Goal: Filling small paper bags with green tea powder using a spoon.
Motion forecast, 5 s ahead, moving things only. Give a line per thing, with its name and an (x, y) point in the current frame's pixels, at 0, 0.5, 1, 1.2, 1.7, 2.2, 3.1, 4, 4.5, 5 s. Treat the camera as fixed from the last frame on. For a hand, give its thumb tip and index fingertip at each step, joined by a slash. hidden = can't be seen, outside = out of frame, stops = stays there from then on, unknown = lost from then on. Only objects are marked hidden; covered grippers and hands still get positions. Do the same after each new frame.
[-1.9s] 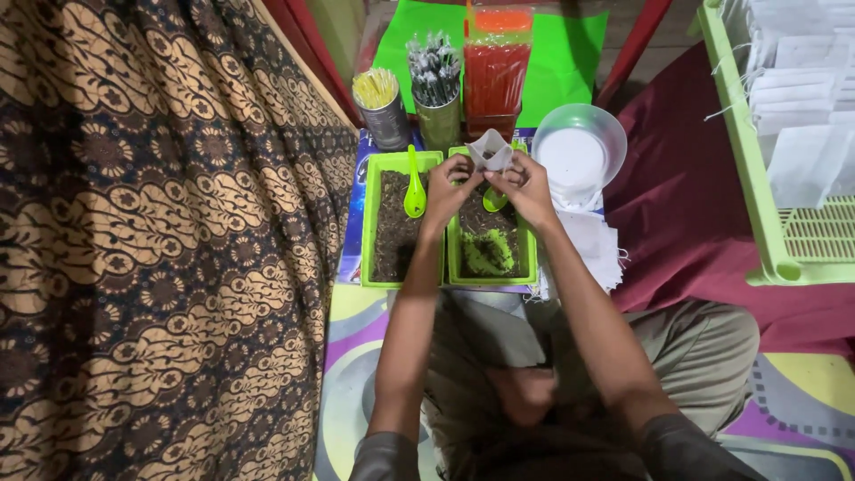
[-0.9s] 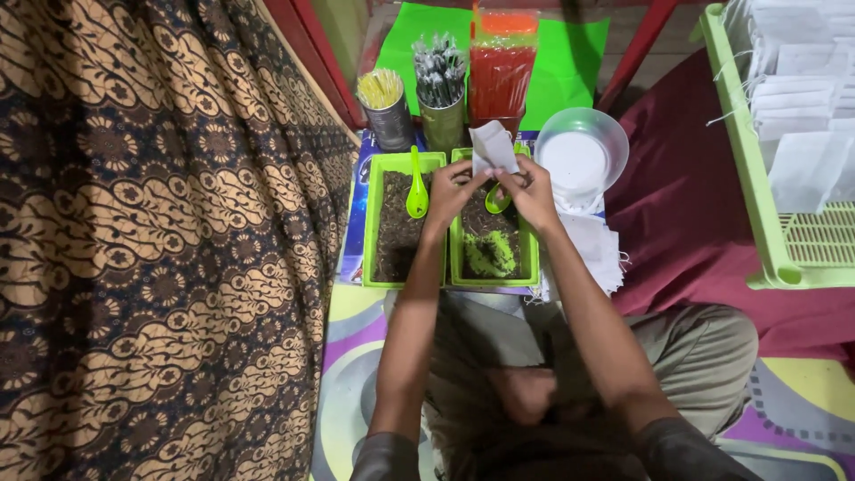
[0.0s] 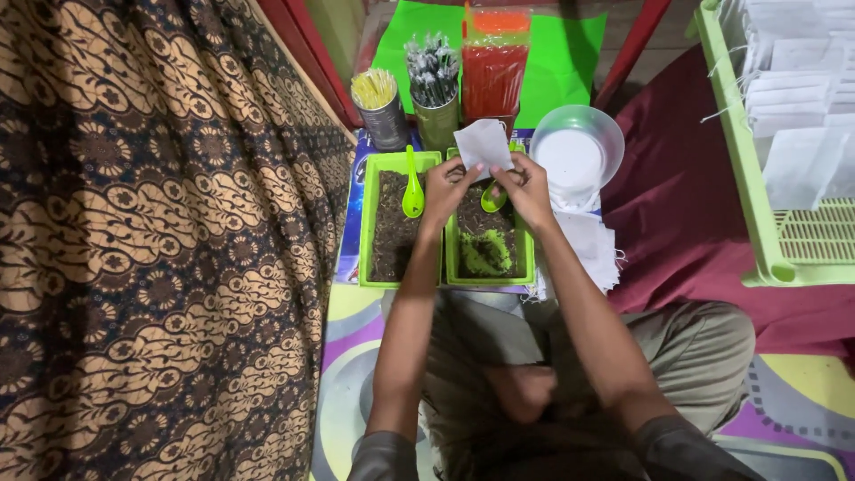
small white paper tea bag: (484, 146) (485, 142) (492, 134) (489, 134) (483, 133) (488, 140) (492, 144) (502, 139) (498, 136) (494, 139)
left hand: (482, 168)/(476, 173) (476, 159)/(469, 148) (487, 151)/(481, 142) (487, 157)/(480, 146) (484, 155)/(478, 143) (493, 159)/(488, 154) (485, 166)/(483, 149) (491, 162)/(487, 152) stops
right hand: (495, 167)/(494, 158) (497, 164)/(496, 154) (505, 153)/(504, 148) (501, 156)/(500, 147) (506, 152)/(500, 144) (508, 152)/(505, 144) (499, 162)/(503, 150) (509, 157)/(509, 147) stops

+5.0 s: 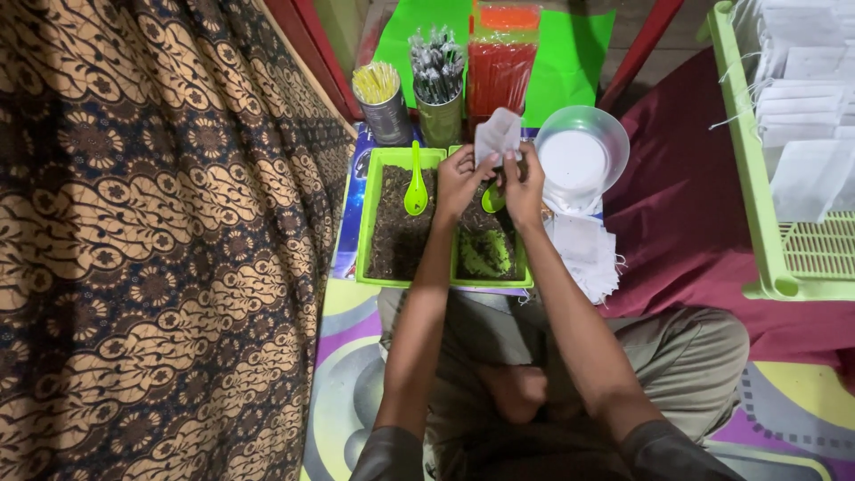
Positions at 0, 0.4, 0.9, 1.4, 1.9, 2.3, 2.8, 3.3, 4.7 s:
left hand: (498, 158)/(489, 150) (491, 153)/(488, 147) (491, 157)/(489, 152) (489, 160)/(488, 150) (489, 157)/(488, 151) (486, 153)/(485, 150) (478, 147)/(482, 143) (483, 157)/(479, 131) (489, 151)/(488, 147)
right hand: (513, 150)/(507, 145) (495, 166)/(503, 146) (511, 151)/(507, 150) stops

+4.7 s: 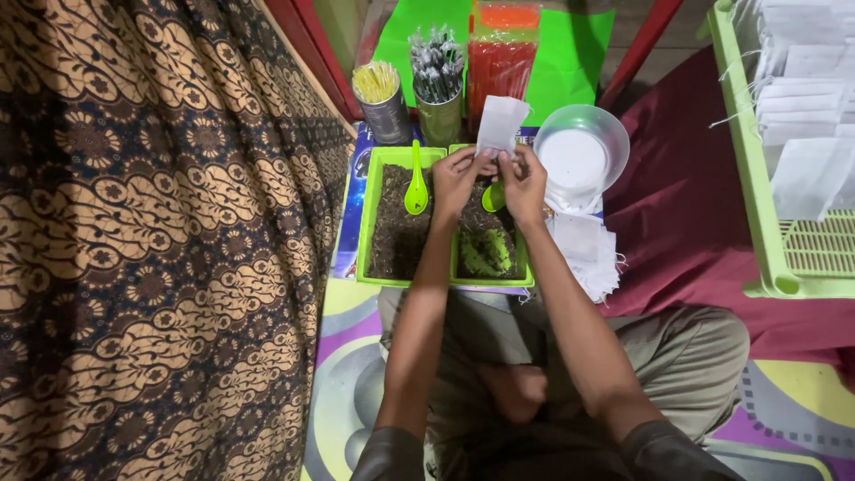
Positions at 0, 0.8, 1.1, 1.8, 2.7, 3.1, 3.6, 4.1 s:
small white paper tea bag: (501, 126) (504, 148) (501, 141) (499, 145) (493, 147) (502, 141) (502, 137) (505, 145)
left hand: (491, 151)/(489, 147) (495, 159)/(489, 143) (490, 155)/(487, 147) (485, 153)/(484, 149) (473, 145)/(475, 137) (483, 151)/(481, 141) stops
right hand: (506, 154)/(505, 147) (509, 155)/(508, 155) (510, 156)/(508, 150) (491, 157)/(501, 160) (489, 160)/(495, 157) (506, 155)/(504, 148) (512, 151)/(512, 141) (514, 151)/(510, 153)

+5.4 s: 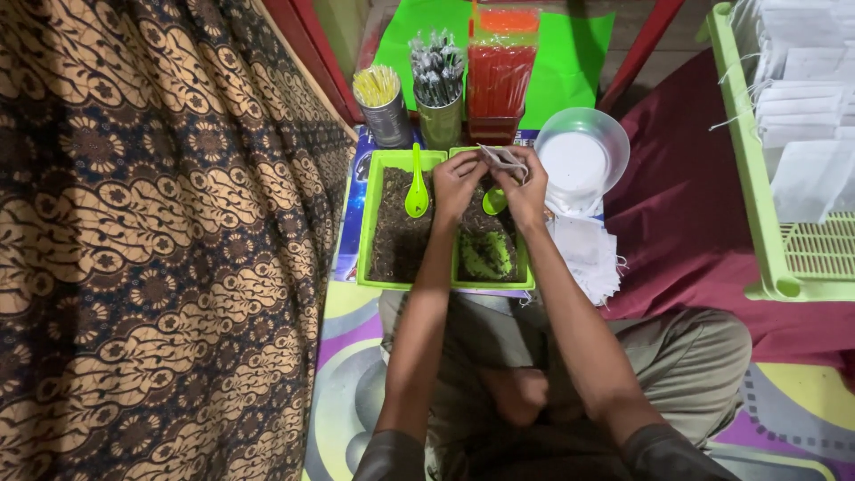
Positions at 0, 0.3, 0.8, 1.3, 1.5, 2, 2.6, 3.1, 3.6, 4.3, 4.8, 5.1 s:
small white paper tea bag: (504, 160) (503, 139) (508, 144) (498, 151) (496, 154) (488, 160) (493, 163) (496, 160) (495, 161) (475, 148) stops
green plastic spoon: (494, 199) (494, 199) (494, 199) (494, 199) (494, 199) (494, 199) (494, 199) (494, 199) (494, 199) (486, 200) (490, 198) (508, 163)
left hand: (488, 161)/(483, 150) (483, 154)/(480, 148) (482, 152)/(481, 146) (495, 158)/(485, 143) (488, 151)/(485, 143) (485, 153)/(485, 143) (485, 151)/(476, 142) (498, 160)/(492, 152) (486, 155)/(477, 139) (463, 145)/(457, 136) stops
right hand: (492, 168)/(505, 145) (494, 162)/(506, 150) (517, 152)/(508, 157) (494, 163)/(506, 164) (490, 167)/(507, 162) (497, 164)/(497, 153) (504, 155)/(512, 155) (502, 156)/(512, 156) (509, 154)/(511, 149) (495, 183)/(500, 163) (488, 189)/(496, 164) (486, 198)/(492, 171)

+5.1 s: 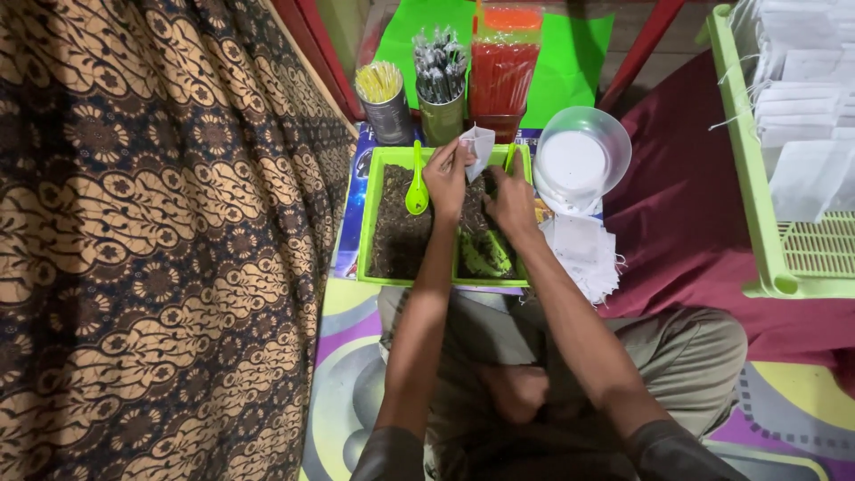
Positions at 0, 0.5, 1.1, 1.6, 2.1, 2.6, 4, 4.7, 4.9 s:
green plastic spoon: (508, 163) (491, 171) (478, 222) (480, 209) (506, 170) (508, 161) (522, 146) (515, 142) (526, 150)
left hand: (465, 144)/(460, 135) (463, 144)/(459, 135) (456, 145)/(455, 135) (456, 144)/(455, 135) (463, 144)/(459, 135) (465, 143)/(461, 135) (483, 154)/(483, 147) (480, 153)/(480, 148) (474, 149)/(472, 142)
right hand: (485, 198)/(491, 171) (488, 176)/(491, 158) (475, 190)/(476, 214) (480, 169)/(493, 178) (519, 157)/(531, 136) (522, 154)/(517, 143) (546, 163)/(539, 154) (531, 161)/(523, 160) (537, 160)/(529, 153)

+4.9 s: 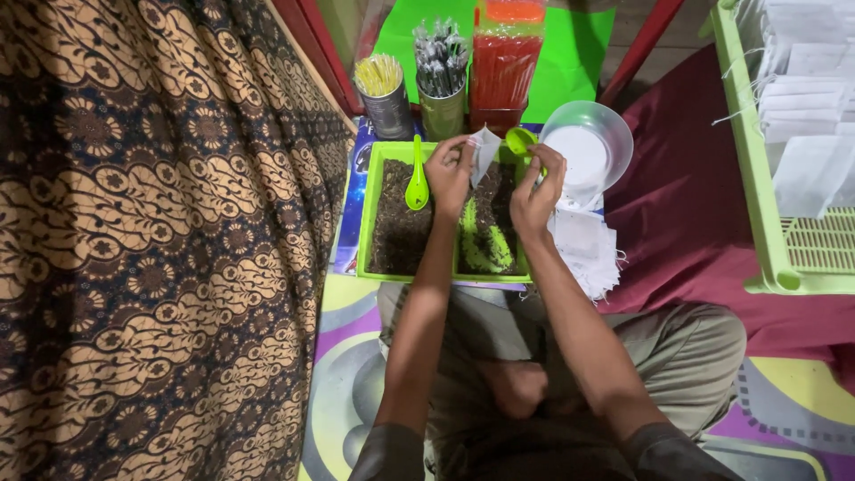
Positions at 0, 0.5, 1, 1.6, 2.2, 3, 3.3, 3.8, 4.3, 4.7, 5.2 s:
small white paper tea bag: (484, 152) (480, 150) (478, 150) (485, 154) (486, 154) (484, 150) (496, 142) (508, 131) (500, 142) (499, 150) (490, 140)
green plastic spoon: (525, 146) (514, 162) (509, 159) (522, 140) (518, 137) (491, 204) stops
left hand: (473, 145)/(471, 138) (467, 140)/(464, 135) (466, 141)/(463, 136) (477, 144)/(475, 139) (477, 148)/(477, 141) (462, 143)/(464, 130) (462, 135)/(472, 129) (492, 149)/(492, 143) (503, 157)/(493, 139) (493, 159)/(488, 152) (495, 154)/(493, 154)
right hand: (537, 156)/(529, 149) (510, 160)/(506, 154) (523, 152)/(519, 147) (536, 155)/(531, 148) (526, 157)/(516, 155) (491, 174)/(503, 134) (495, 168)/(500, 152) (508, 158)/(510, 149) (505, 160)/(505, 148) (499, 167)/(499, 157) (497, 160)/(499, 152)

